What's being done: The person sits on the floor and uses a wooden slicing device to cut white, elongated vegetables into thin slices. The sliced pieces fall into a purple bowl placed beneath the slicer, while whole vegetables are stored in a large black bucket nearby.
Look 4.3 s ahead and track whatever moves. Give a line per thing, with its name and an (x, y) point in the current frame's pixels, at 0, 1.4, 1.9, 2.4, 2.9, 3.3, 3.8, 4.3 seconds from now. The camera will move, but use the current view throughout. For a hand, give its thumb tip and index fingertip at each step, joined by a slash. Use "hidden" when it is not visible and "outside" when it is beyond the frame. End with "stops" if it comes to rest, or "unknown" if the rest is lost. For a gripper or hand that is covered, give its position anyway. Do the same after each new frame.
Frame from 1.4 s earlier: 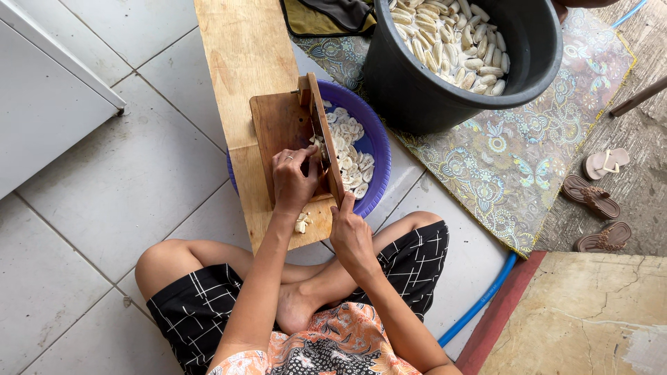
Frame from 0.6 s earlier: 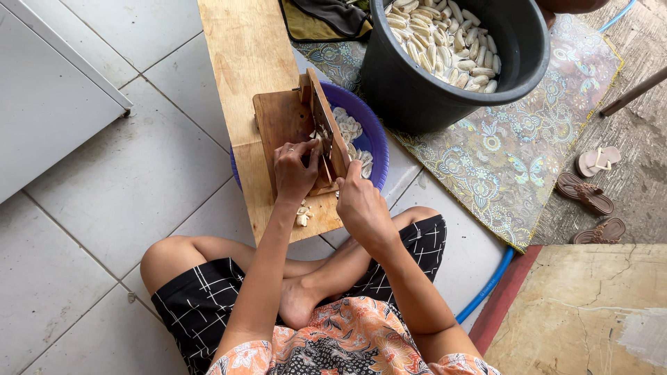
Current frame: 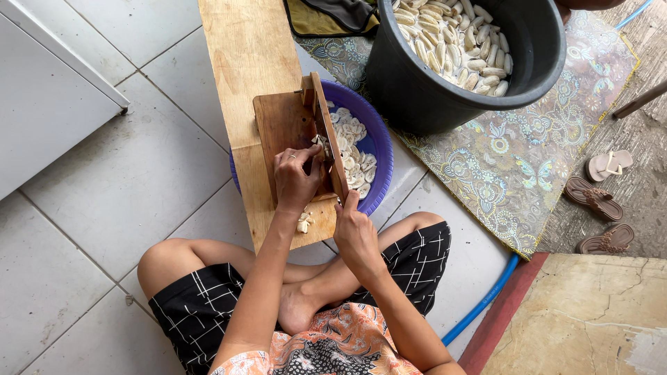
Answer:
right hand: (338, 207)/(346, 201) (340, 205)/(348, 200) (335, 208)/(346, 199) (345, 191)/(352, 191) (340, 206)/(348, 201) stops

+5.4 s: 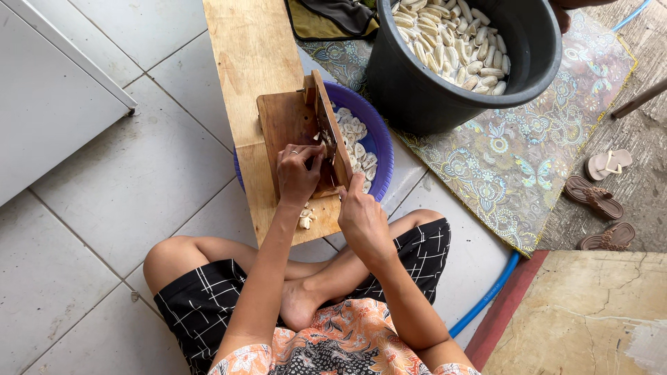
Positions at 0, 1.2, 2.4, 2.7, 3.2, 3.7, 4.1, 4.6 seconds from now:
right hand: (343, 190)/(351, 188) (341, 199)/(349, 194) (337, 203)/(347, 195) (342, 194)/(350, 192) (342, 197)/(350, 193) (337, 204)/(346, 195) (343, 193)/(350, 189) (340, 198)/(348, 193)

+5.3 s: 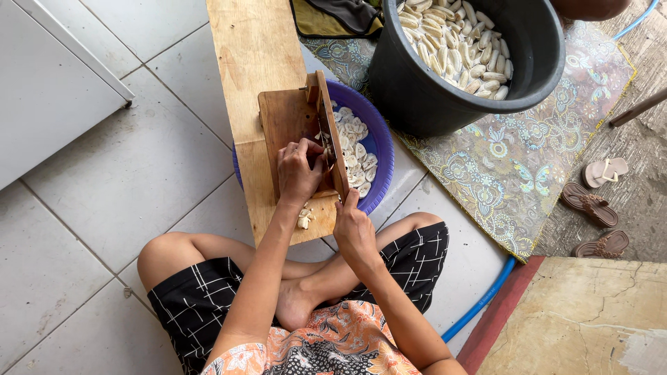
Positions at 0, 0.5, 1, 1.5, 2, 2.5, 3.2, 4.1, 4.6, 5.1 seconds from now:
white peeled vegetable piece: (324, 151) (325, 152) hidden hidden hidden hidden (304, 193) hidden hidden hidden
left hand: (324, 159)/(318, 154) (325, 158)/(317, 155) (324, 157)/(318, 160) (325, 160)/(318, 158) (327, 160)/(320, 155) (326, 163)/(320, 154) (302, 197)/(299, 194) (310, 148)/(307, 132) (310, 142)/(311, 141) (306, 225)/(304, 226)

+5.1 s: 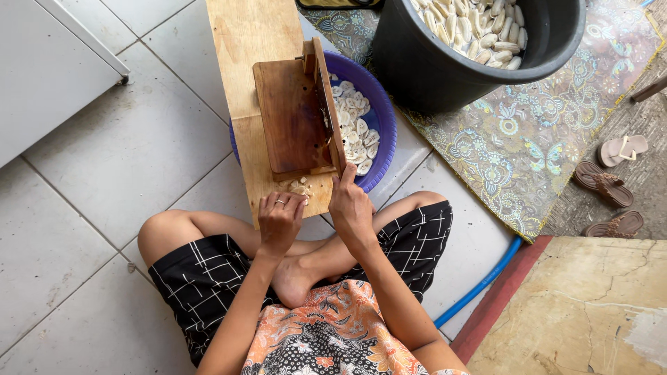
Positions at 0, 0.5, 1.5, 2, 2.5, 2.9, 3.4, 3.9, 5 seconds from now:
left hand: (304, 201)/(302, 202) (314, 160)/(318, 146) (329, 126)/(331, 122) (307, 184)/(306, 179) (298, 195)/(306, 186) (296, 204)/(308, 193) (300, 200)/(308, 194) (305, 203)/(312, 196) (298, 204)/(309, 197)
right hand: (336, 180)/(345, 172) (336, 179)/(345, 173) (334, 179)/(345, 172) (332, 178)/(344, 174) (334, 180)/(344, 168) (353, 174)/(350, 162) (326, 134)/(331, 91) (331, 134)/(322, 100) (333, 116)/(329, 98)

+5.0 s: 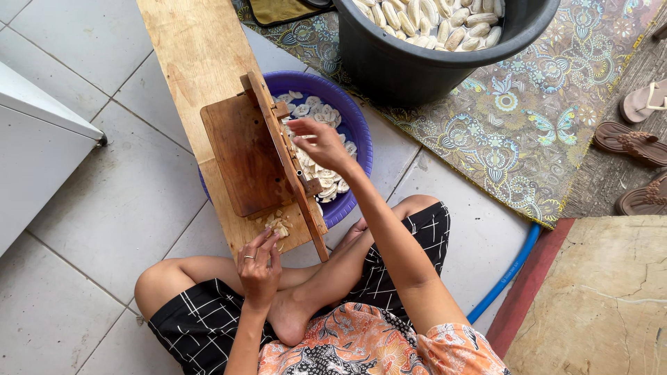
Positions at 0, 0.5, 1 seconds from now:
right hand: (294, 141)/(286, 123) (289, 136)/(284, 135) (305, 128)/(299, 126)

